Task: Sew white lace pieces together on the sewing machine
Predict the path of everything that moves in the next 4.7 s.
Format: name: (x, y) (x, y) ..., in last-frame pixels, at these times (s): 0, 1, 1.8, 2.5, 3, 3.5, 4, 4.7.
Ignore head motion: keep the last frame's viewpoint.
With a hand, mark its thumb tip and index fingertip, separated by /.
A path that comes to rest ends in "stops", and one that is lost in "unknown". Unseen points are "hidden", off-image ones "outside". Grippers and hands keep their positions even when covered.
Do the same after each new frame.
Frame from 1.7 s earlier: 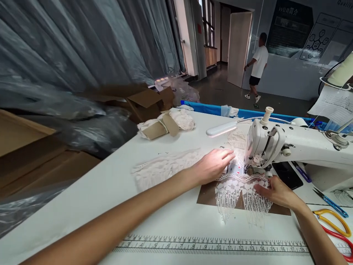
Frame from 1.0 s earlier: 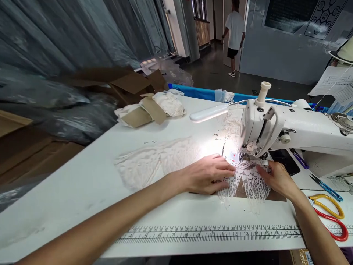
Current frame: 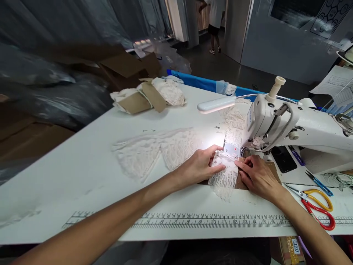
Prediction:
white lace piece: (224, 174) (224, 170) (223, 171) (226, 171) (229, 172) (232, 169) (233, 167) (233, 165)
left hand: (224, 165)/(224, 153) (225, 163)/(221, 150) (226, 163)/(221, 150) (227, 158)/(226, 154) (233, 170)/(235, 161) (234, 166)/(236, 160) (234, 166)/(238, 159) (235, 169)/(236, 166)
right hand: (240, 172)/(234, 163) (243, 169)/(235, 162) (241, 179)/(231, 173) (241, 178)/(232, 173) (240, 178)/(233, 173) (243, 175)/(236, 169) (243, 173)/(236, 169) (245, 172)/(237, 167)

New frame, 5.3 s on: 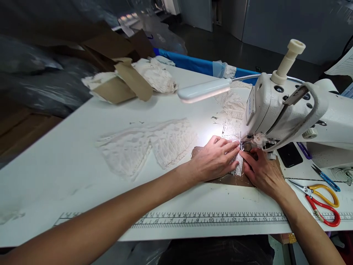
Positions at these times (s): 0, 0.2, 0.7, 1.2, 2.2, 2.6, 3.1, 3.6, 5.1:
white lace piece: (235, 152) (234, 148) (233, 149) (234, 147) (235, 146) (234, 149) (234, 147) (233, 147) (227, 135)
left hand: (237, 159)/(236, 152) (238, 157)/(237, 149) (237, 167)/(233, 166) (237, 159)/(234, 164) (234, 159)/(236, 163) (236, 163)/(234, 167) (237, 164)/(236, 167) (236, 168)/(234, 170) (233, 167)/(239, 153)
right hand: (244, 163)/(238, 152) (244, 164)/(240, 153) (255, 158)/(247, 154) (241, 167)/(240, 163) (252, 158)/(245, 156) (244, 167)/(239, 159) (248, 160)/(244, 156) (247, 165)/(237, 159) (256, 157)/(250, 157)

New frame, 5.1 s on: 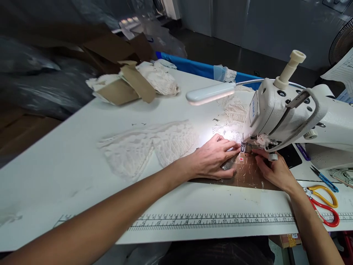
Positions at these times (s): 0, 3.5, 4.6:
white lace piece: (151, 142) (151, 142) (114, 153)
left hand: (235, 168)/(240, 154) (203, 124)/(203, 102) (162, 158)/(174, 159)
right hand: (257, 158)/(251, 158) (266, 210)/(262, 192) (261, 206)/(254, 188)

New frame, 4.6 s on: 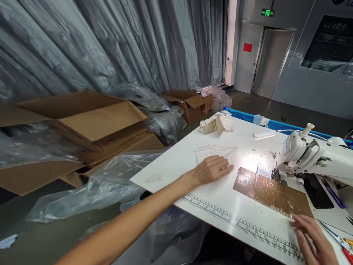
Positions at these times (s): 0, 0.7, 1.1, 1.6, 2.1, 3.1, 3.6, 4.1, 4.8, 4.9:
white lace piece: (216, 156) (273, 228) (269, 191) (265, 190) (259, 190) (257, 195) stops
left hand: (227, 166)/(231, 169) (263, 206)/(279, 205) (263, 182)/(265, 179) (271, 196)/(266, 179) (264, 185)/(263, 175) (261, 191)/(261, 178) (258, 182)/(258, 175) (258, 185)/(261, 176) (259, 184)/(258, 177) (259, 184)/(258, 176)
right hand: (289, 229)/(282, 214) (283, 224)/(280, 225) (284, 185)/(286, 188) (270, 180)/(270, 179) (273, 190)/(267, 181) (271, 193)/(266, 181) (272, 195)/(265, 185) (272, 195)/(265, 184) (274, 194)/(266, 184) (275, 194)/(267, 183)

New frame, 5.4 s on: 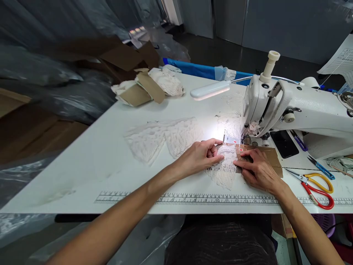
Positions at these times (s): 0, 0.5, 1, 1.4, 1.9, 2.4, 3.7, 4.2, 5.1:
white lace piece: (227, 164) (225, 163) (225, 164) (227, 164) (228, 163) (228, 162) (232, 155) (231, 151) (232, 150)
left hand: (223, 156)/(224, 146) (219, 152)/(222, 148) (216, 150)/(221, 144) (230, 163)/(234, 159) (231, 166)/(231, 159) (228, 158)/(229, 155) (235, 156)/(233, 149) (234, 151)/(237, 147) (235, 151)/(238, 148)
right hand: (243, 168)/(232, 163) (244, 167)/(232, 163) (243, 167)/(232, 163) (243, 168)/(232, 164) (246, 161)/(235, 153) (242, 167)/(232, 163) (244, 162)/(236, 156) (245, 159)/(237, 152) (246, 158)/(238, 152)

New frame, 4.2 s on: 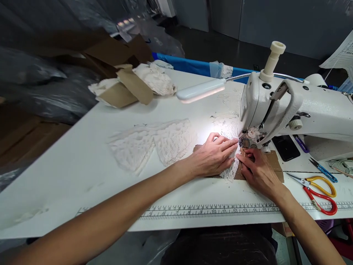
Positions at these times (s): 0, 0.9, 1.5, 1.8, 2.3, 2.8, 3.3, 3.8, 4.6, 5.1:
white lace piece: (229, 155) (231, 154) (232, 152) (233, 147) (229, 145) (232, 148) stops
left hand: (232, 156)/(235, 150) (234, 156)/(236, 151) (232, 158)/(236, 154) (235, 154)/(237, 149) (229, 133)/(228, 131) (235, 160)/(232, 161) (237, 159)/(236, 158) (235, 159)/(235, 162) (234, 162)/(234, 165) (233, 169)/(233, 168)
right hand: (244, 164)/(235, 157) (245, 163)/(236, 156) (245, 161)/(237, 152) (243, 159)/(237, 147) (260, 168)/(250, 155) (258, 164)/(249, 157) (241, 158)/(241, 157) (245, 168)/(236, 167) (246, 159)/(238, 150) (245, 162)/(235, 155)

